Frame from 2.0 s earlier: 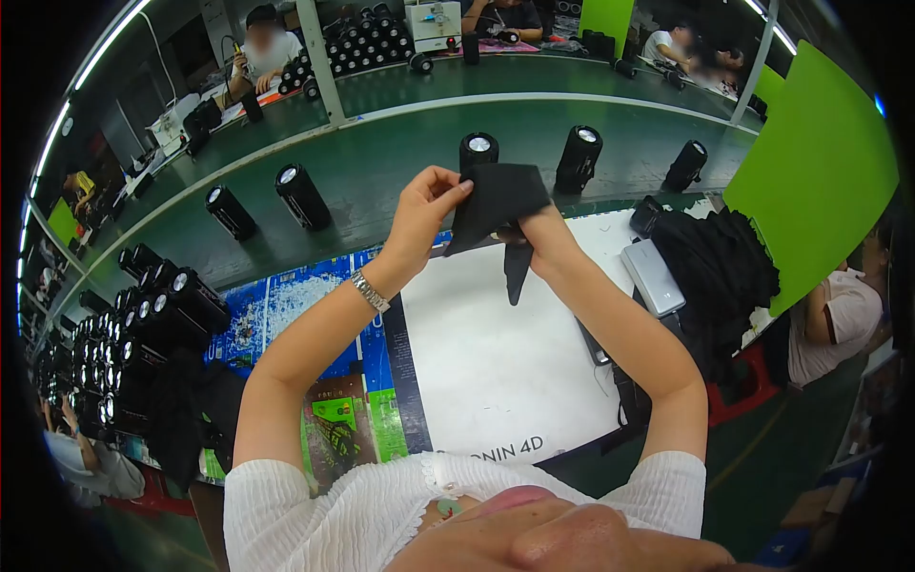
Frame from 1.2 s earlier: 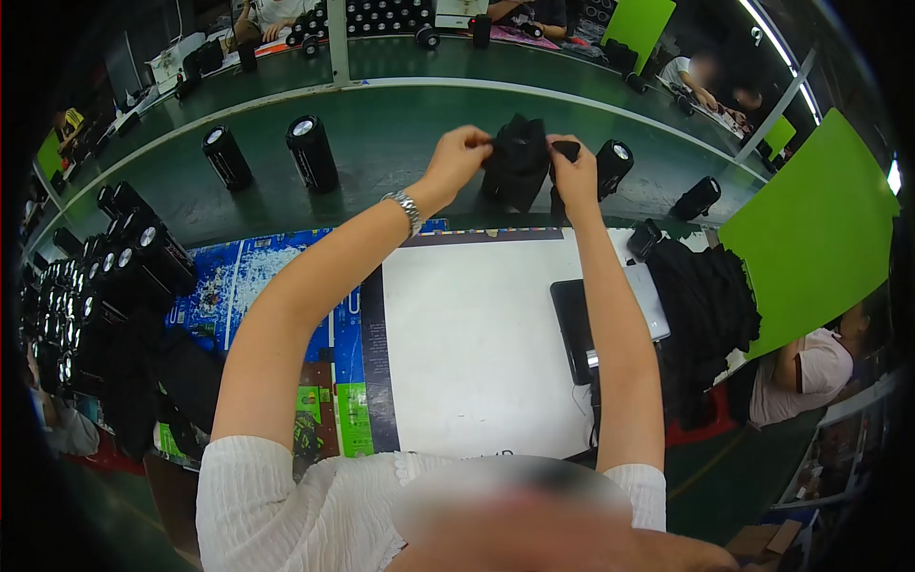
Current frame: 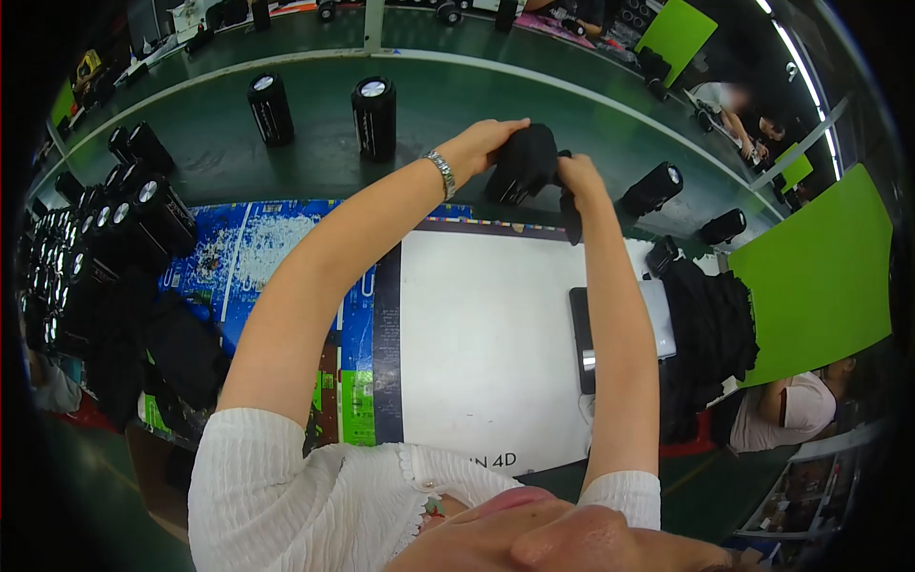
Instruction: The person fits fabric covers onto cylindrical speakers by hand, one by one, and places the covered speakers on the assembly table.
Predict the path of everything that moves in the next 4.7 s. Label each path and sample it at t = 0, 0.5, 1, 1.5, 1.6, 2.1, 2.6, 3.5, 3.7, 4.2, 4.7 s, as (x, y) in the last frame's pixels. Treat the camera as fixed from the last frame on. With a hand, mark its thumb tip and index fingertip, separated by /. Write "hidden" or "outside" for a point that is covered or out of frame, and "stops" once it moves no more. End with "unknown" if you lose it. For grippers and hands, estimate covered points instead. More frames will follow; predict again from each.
black cylindrical speaker: (516, 172) (541, 175) (575, 143) (557, 169) (548, 162) (561, 171) (600, 188) (626, 208) (627, 207) (628, 204) (621, 187)
black fabric cover: (526, 157) (528, 184) (545, 141) (536, 171) (534, 167) (553, 159) (571, 172) (598, 194) (605, 191) (622, 184) (611, 188)
black fabric cover: (569, 210) (566, 221) (561, 234) (564, 233) (565, 233) (568, 232) (568, 241) (598, 250) (608, 248) (631, 245) hidden
left hand: (527, 116)/(533, 133) (507, 161)/(500, 161) (488, 103)/(529, 98) (545, 115)/(549, 112) (535, 130)/(532, 130) (559, 120)/(549, 117) (585, 141)/(564, 134) (611, 145)/(598, 141) unknown
right hand: (552, 160)/(551, 169) (546, 186)/(554, 186) (581, 154)/(557, 175) (514, 168)/(556, 139) (520, 157)/(557, 137) (542, 156)/(549, 160) (549, 155)/(568, 163) (587, 167)/(591, 177) unknown

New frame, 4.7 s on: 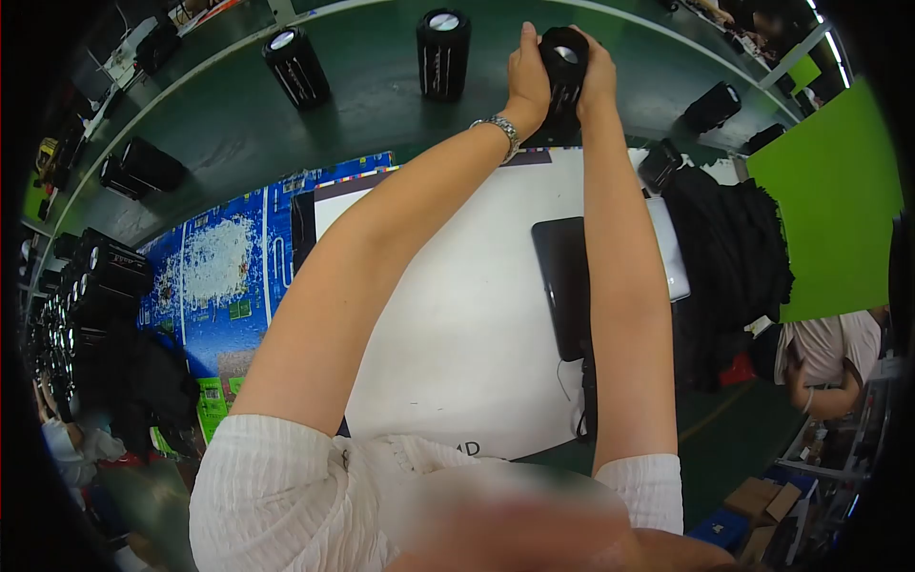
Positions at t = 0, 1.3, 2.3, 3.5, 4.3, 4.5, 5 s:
black cylindrical speaker: (560, 79) (571, 85) (603, 111) stops
black fabric cover: (560, 86) (572, 91) (605, 115) stops
black cylindrical speaker: (443, 54) (443, 54) (134, 260) (108, 340) (103, 317) (100, 319) (113, 327)
black cylindrical speaker: (297, 69) (297, 69) (108, 337) (71, 401) hidden hidden hidden
left hand: (521, 25)/(562, 50) (318, 116)/(299, 75) (121, 337)/(92, 292) (69, 397)/(63, 394) unknown
right hand: (586, 32)/(571, 27) outside (144, 260)/(119, 201) (121, 347)/(85, 310) (110, 336)/(85, 288) (106, 334)/(81, 292) (125, 339)/(107, 302)

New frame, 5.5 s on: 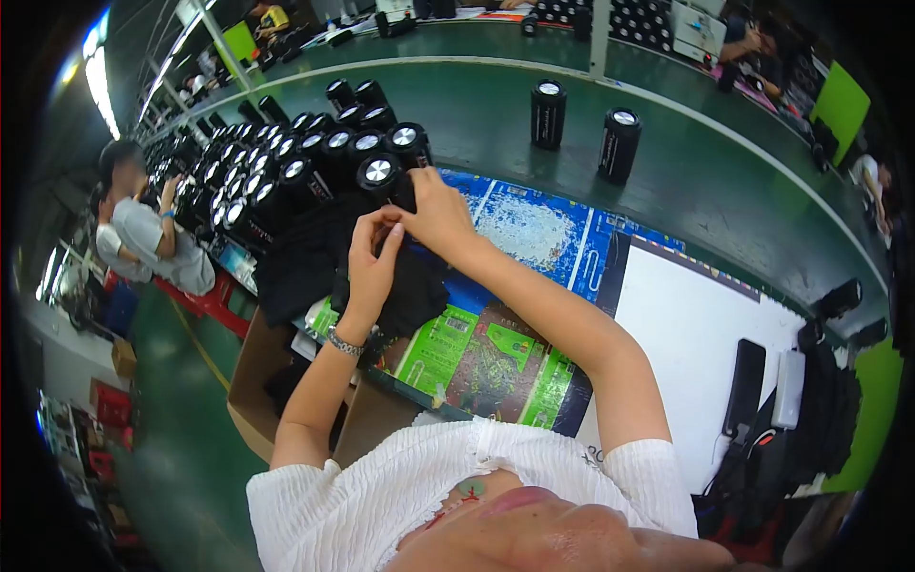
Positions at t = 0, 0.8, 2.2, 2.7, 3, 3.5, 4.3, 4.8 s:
black fabric cover: hidden (574, 231) (683, 158) (687, 182) (704, 187) (705, 212) (703, 171) (705, 197)
black cylindrical speaker: (619, 144) (619, 144) (619, 144) (619, 144) (715, 194) (723, 204) (740, 179) (724, 195)
left hand: (400, 228)/(398, 213) (573, 207)/(577, 208) (668, 133)/(668, 128) (671, 176)/(667, 182) (701, 153)/(700, 172) (698, 191)/(686, 198) (663, 138)/(665, 145) (718, 158)/(710, 160)
right hand: (397, 209)/(416, 174) (606, 193)/(577, 200) (713, 152)/(712, 148) (706, 182)/(703, 187) (724, 191)/(720, 199) (719, 227)/(722, 233) (710, 171)/(722, 169) (691, 194)/(720, 181)

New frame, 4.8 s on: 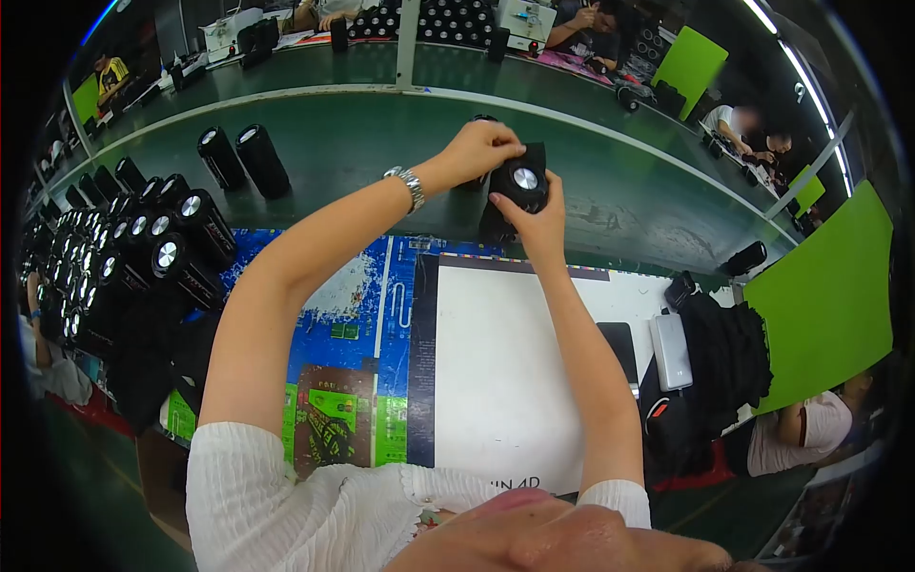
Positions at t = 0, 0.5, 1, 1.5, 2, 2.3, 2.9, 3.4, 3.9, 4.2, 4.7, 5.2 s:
black fabric cover: (515, 193) (574, 178) (578, 195) (584, 200) (601, 212) (598, 203) (558, 196) (545, 211) (537, 220) (582, 196) (602, 227) (602, 227)
black cylindrical speaker: (515, 197) (577, 202) (583, 202) (589, 207) (604, 213) (603, 208) (567, 199) (546, 208) (539, 213) (586, 191) (610, 223) (610, 223)
black cylindrical speaker: (479, 143) (479, 143) (552, 179) (590, 167) stops
left hand: (525, 148)/(516, 152) (543, 127)/(542, 138) (545, 152)/(561, 169) (544, 177)/(548, 184) (575, 145)/(595, 176) (558, 136)/(584, 167) (518, 127)/(539, 156) (509, 174)/(524, 179) (512, 175)/(526, 185) (471, 197)/(470, 193) (378, 297)/(377, 265) (365, 298)/(360, 268)
right hand: (495, 196)/(532, 172) (534, 185)/(549, 166) (587, 173)/(571, 162) (604, 177)/(588, 172) (629, 182)/(606, 180) (602, 162)/(581, 158) (564, 167)/(534, 169) (553, 188)/(535, 180) (529, 200)/(542, 186) (579, 171)/(607, 169) (599, 139)/(632, 128) (428, 201)/(449, 177)

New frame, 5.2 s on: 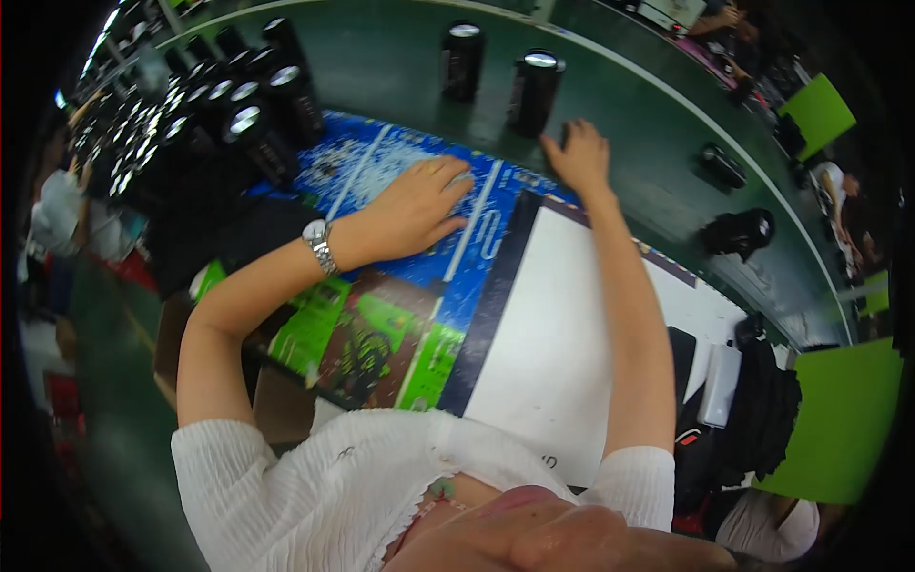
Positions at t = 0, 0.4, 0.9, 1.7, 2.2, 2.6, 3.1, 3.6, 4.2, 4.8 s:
black cylindrical speaker: (535, 93) (535, 93) (535, 93) (535, 93) (535, 93) (535, 93) (675, 189) (655, 229) (628, 235) (620, 225)
black fabric cover: hidden (272, 244) (434, 214) (511, 251) (611, 135) (634, 136) (669, 169) (640, 193) (626, 204) (630, 208)
left hand: (458, 216)/(462, 183) (266, 221)/(250, 210) (432, 159)/(440, 188) (524, 194)/(550, 201) (585, 97)/(592, 80) (606, 108)/(612, 114) (660, 137)/(662, 149) (628, 156)/(628, 167) (608, 173)/(605, 183) (632, 172)/(623, 196)
right hand: (546, 138)/(572, 123) (571, 136)/(588, 126) (436, 206)/(457, 149) (569, 218)/(570, 212) (651, 124)/(657, 113) (664, 122)/(660, 122) (703, 170)/(692, 169) (686, 193)/(672, 195) (656, 193)/(641, 211) (661, 188)/(637, 210)

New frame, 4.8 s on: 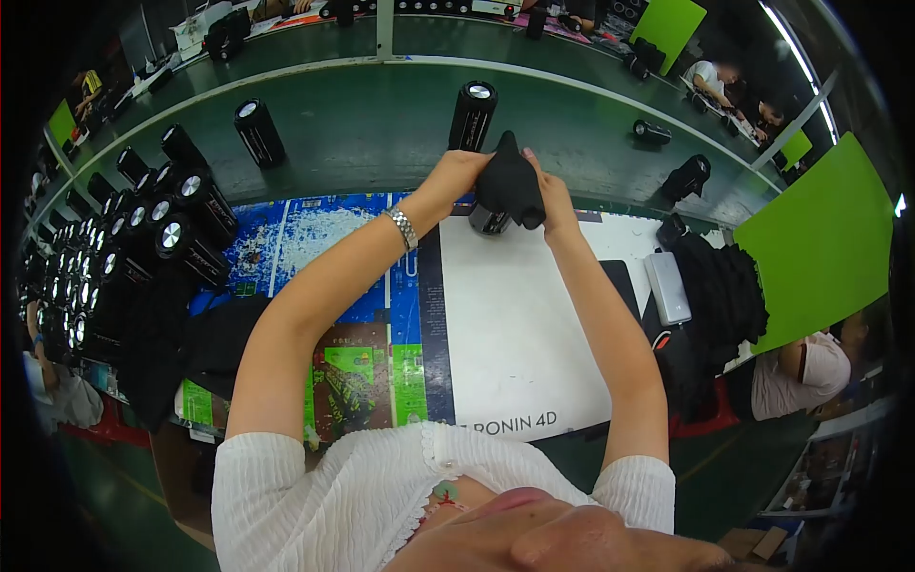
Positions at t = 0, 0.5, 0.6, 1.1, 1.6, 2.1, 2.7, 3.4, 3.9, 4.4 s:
black cylindrical speaker: (500, 197) (505, 193) (505, 193) (500, 188) (481, 199) (479, 205) (458, 207) (471, 209) (634, 162) (642, 161)
black fabric cover: (510, 183) (497, 207) (495, 205) (490, 194) (476, 196) (471, 208) (457, 187) (470, 220) (630, 166) (642, 164)
black fabric cover: hidden hidden hidden hidden hidden hidden hidden hidden (243, 332) (291, 252)
left hand: (497, 153)/(499, 176) (464, 202)/(474, 195) (463, 201)/(476, 192) (457, 127)/(508, 154) (414, 96)/(434, 107) (482, 166)/(475, 171) (431, 103)/(463, 109) (447, 185)/(449, 179) (241, 365)/(224, 328) (286, 278)/(276, 263)
right hand: (528, 154)/(518, 182) (525, 193)/(521, 199) (524, 194)/(521, 202) (530, 180)/(516, 186) (478, 197)/(503, 156) (476, 207)/(500, 167) (532, 159)/(480, 156) (455, 226)/(493, 172) (623, 151)/(655, 148) (585, 119)/(622, 96)

